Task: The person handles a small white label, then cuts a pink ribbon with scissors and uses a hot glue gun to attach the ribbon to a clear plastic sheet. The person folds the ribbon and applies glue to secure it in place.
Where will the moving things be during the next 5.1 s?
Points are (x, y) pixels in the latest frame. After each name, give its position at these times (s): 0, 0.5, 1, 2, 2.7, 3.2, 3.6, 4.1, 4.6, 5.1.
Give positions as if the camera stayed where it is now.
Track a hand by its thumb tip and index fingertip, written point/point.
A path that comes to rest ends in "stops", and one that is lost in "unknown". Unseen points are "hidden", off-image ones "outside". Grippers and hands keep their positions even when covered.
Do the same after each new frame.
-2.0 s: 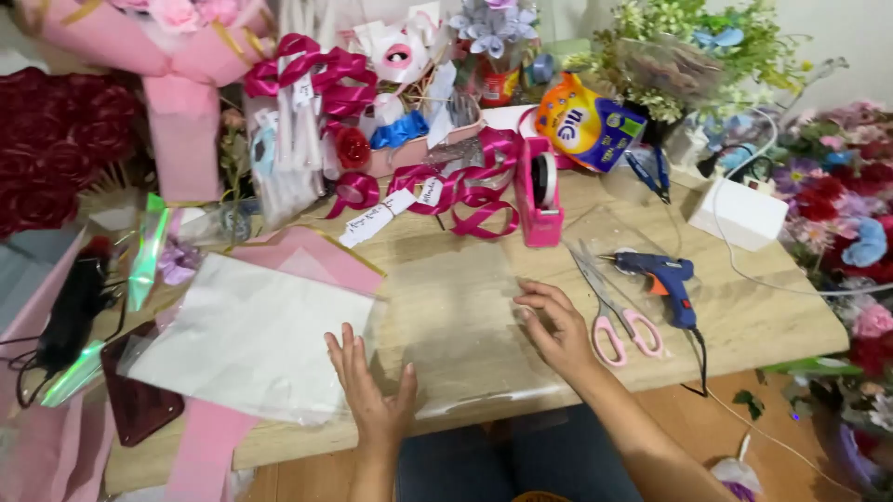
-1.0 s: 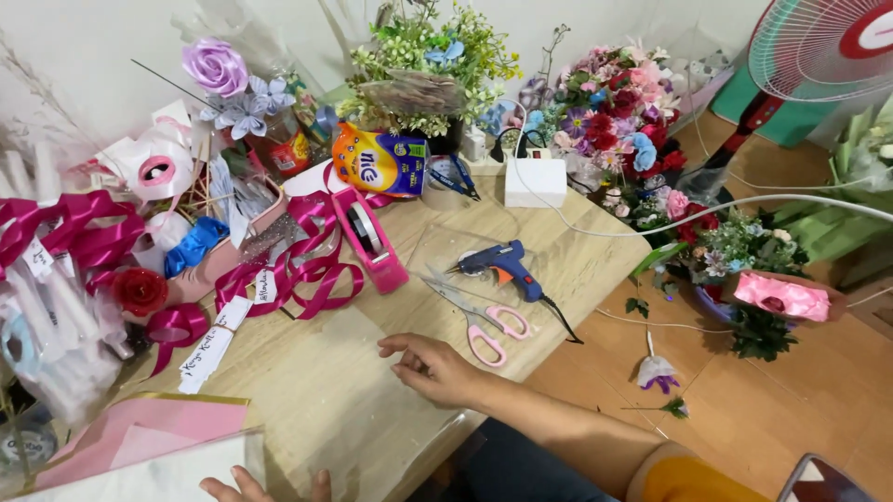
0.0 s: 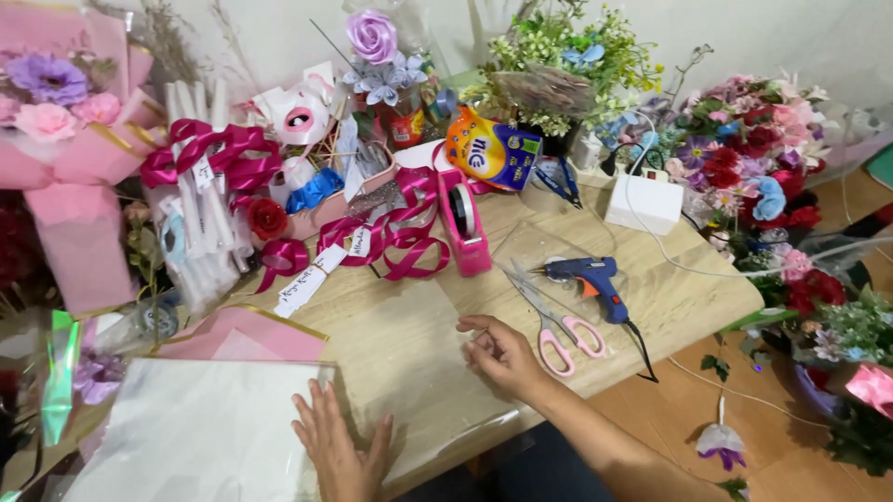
bundle of white labels with rubber band: (310, 280) (310, 280) (310, 280) (310, 280) (321, 272) (289, 315) (367, 342) (394, 347) (416, 361) (434, 322)
left hand: (388, 421)/(325, 385) (366, 420)/(347, 400) (366, 418)/(361, 406) (340, 361)/(329, 342) (315, 296)/(302, 285) (287, 350)/(267, 327) (364, 366)/(363, 341) (379, 360)/(404, 345) (399, 348)/(411, 364) (429, 354)/(417, 334)
right hand: (468, 346)/(460, 320) (469, 345)/(460, 328) (469, 353)/(460, 334) (468, 344)/(460, 329) (471, 343)/(463, 334) (464, 348)/(454, 344) (469, 349)/(459, 342) (454, 354)/(448, 331) (441, 331)/(441, 285) (461, 310)/(468, 292)

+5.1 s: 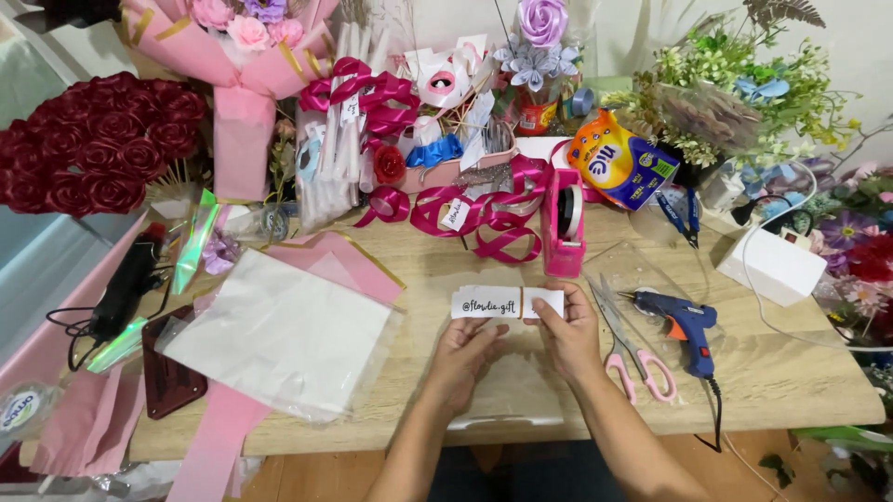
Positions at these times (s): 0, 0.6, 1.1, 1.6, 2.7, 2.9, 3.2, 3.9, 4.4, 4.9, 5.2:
bundle of white labels with rubber band: (508, 303) (512, 301) (503, 301) (494, 313) stops
left hand: (496, 330)/(489, 309) (457, 306)/(452, 302) (449, 315)/(451, 312) (462, 313)/(463, 302) (454, 310)/(458, 302) stops
right hand: (536, 302)/(549, 287) (537, 304)/(549, 288) (535, 305)/(544, 292) (531, 311)/(533, 296) (531, 309)/(538, 293) (529, 308)/(536, 294) (525, 309)/(533, 294) (520, 309)/(528, 291) (526, 312)/(533, 297) (529, 312)/(536, 294) (521, 313)/(531, 293)

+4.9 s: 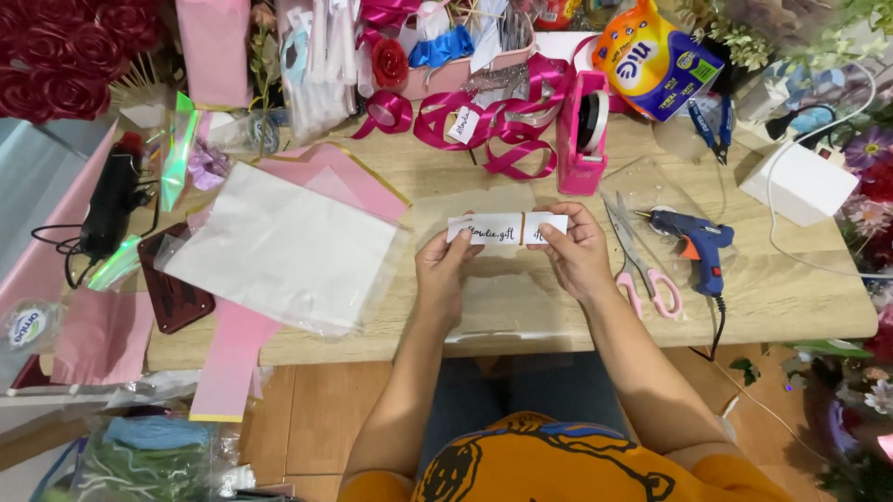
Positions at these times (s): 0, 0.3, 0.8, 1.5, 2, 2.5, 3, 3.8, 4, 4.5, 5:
bundle of white labels with rubber band: (508, 229) (505, 228) (532, 192) (419, 165) (431, 166) stops
single white printed label: hidden hidden (422, 235) (453, 255) (451, 246) (410, 156) stops
dark pink satin ribbon strip: (519, 158) (519, 158) (519, 158) (519, 158) (519, 158) (519, 158) (519, 158) (551, 253) (600, 316) (623, 280) (575, 285)
left hand: (467, 229)/(470, 221) (460, 228)/(466, 225) (408, 237)/(406, 233) (441, 251)/(439, 239) (433, 250)/(433, 238) (399, 154)/(392, 144) (494, 149)/(478, 151) (548, 251)/(547, 213) (569, 335)/(582, 285) (575, 360)/(610, 355) (446, 215)/(444, 196)
right hand: (542, 228)/(551, 210) (534, 229)/(545, 208) (559, 203)/(578, 192) (446, 175)/(459, 150) (465, 265)/(469, 237) (497, 273)/(492, 246) (536, 269)/(528, 245) (534, 282)/(529, 282) (643, 261)/(615, 255) (746, 231)/(719, 230) (687, 267)/(669, 255)

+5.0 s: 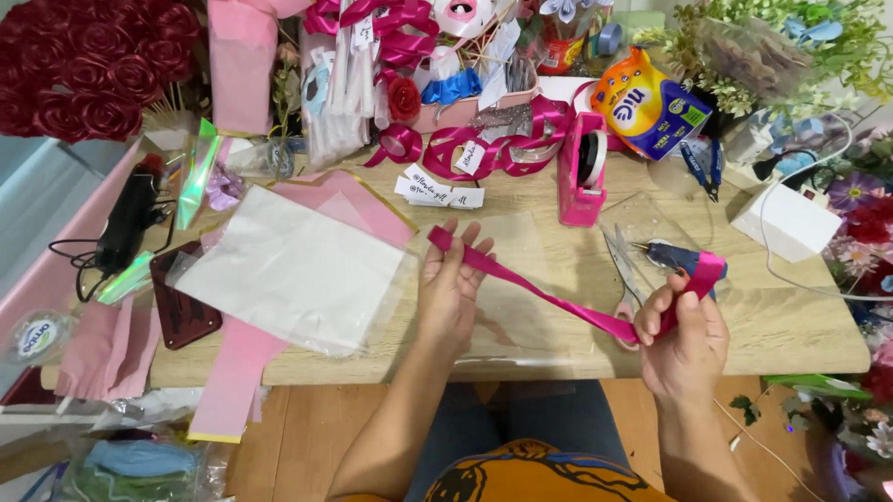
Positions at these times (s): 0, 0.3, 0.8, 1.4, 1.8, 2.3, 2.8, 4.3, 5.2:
dark pink satin ribbon strip: (579, 311) (568, 303) (568, 281) (556, 313) (529, 305) (528, 304) (493, 278) (481, 282) (497, 282)
left hand: (457, 240)/(455, 221) (422, 237)/(416, 213) (407, 259)/(412, 236) (433, 241)/(424, 232) (510, 261)/(520, 259) (513, 262)/(527, 263) (454, 246)/(471, 247) (404, 271)/(415, 270) (424, 277)/(433, 274)
right hand: (688, 294)/(671, 283) (691, 284)/(685, 280) (714, 278)/(712, 264) (686, 276)/(678, 269) (522, 288)/(531, 276) (519, 282)/(536, 269) (517, 317)/(521, 327) (552, 298)/(557, 291) (567, 302)/(574, 297)

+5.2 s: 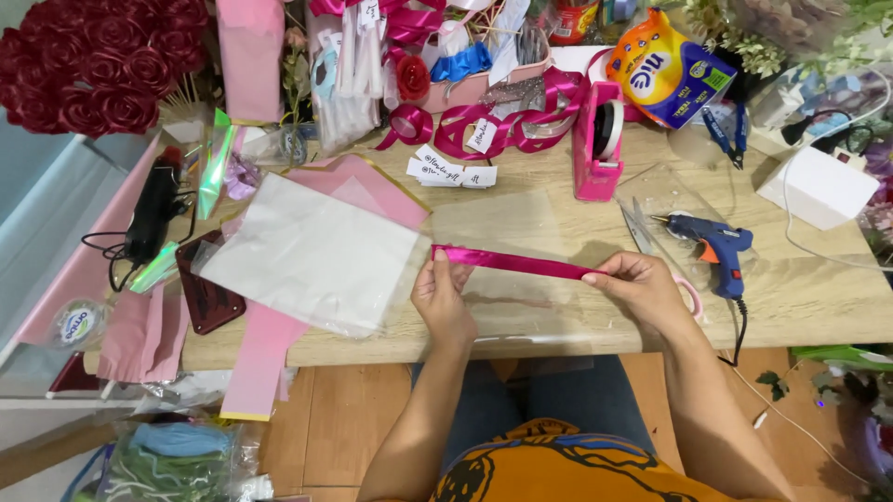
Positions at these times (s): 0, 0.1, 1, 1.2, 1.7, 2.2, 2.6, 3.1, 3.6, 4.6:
dark pink satin ribbon strip: (512, 262) (515, 265) (555, 315) (572, 311) (580, 298) (547, 287) (531, 304) (538, 297) (529, 311) (551, 340)
pink-handled scissors: (650, 252) (650, 252) (650, 252) (650, 252) (650, 252) (649, 271) (649, 272) (657, 290) (652, 333) (638, 309)
left hand: (439, 259)/(448, 256) (439, 257)/(451, 253) (597, 330)/(581, 259) (592, 319)/(601, 303) (577, 297)/(589, 306) (543, 282)/(557, 283) (533, 287)/(546, 291) (540, 275)/(555, 277) (543, 249)/(558, 252) (585, 283)/(592, 292)
right hand: (585, 280)/(592, 274) (581, 280)/(590, 274) (571, 315)/(575, 310) (587, 310)/(595, 309) (634, 296)/(642, 288) (646, 317)/(679, 300) (641, 306)/(680, 300) (688, 311)/(677, 322) (723, 386)/(625, 364) (717, 363)/(620, 353)

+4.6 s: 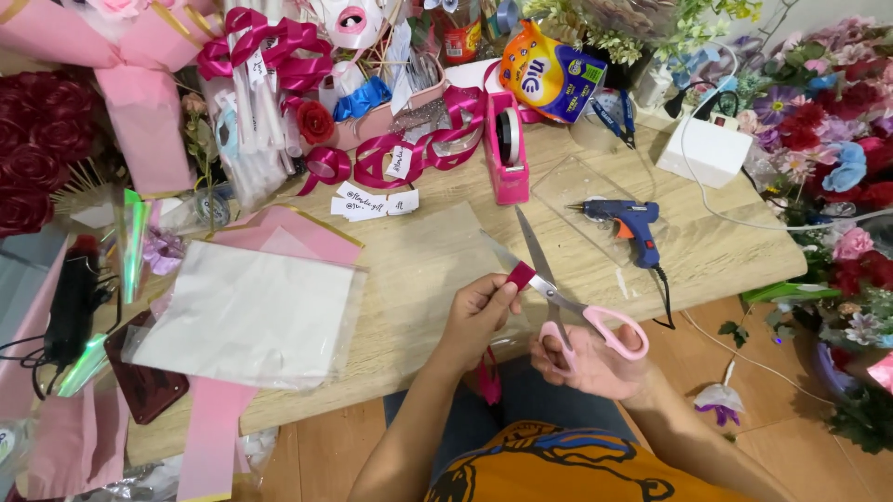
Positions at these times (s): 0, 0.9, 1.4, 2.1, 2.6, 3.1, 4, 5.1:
dark pink satin ribbon strip: (491, 349) (492, 344) (496, 359) (438, 341) (454, 230) (456, 183) (464, 176) (385, 319)
pink-handled scissors: (562, 301) (560, 320) (578, 308) (560, 264) (553, 263) (561, 256) (560, 257) (546, 269)
left hand: (511, 287)/(520, 294) (508, 287)/(513, 295) (518, 298)/(516, 315) (439, 291)/(448, 303) (445, 152)/(456, 164) (474, 133)/(459, 155) (460, 170)/(464, 165) (384, 292)/(386, 291)
right hand: (633, 338)/(554, 347) (621, 353)/(562, 365) (637, 344)/(570, 351) (568, 298)/(594, 278) (575, 289)/(584, 266) (579, 288)/(583, 271) (575, 286)/(580, 275) (467, 326)/(457, 283)

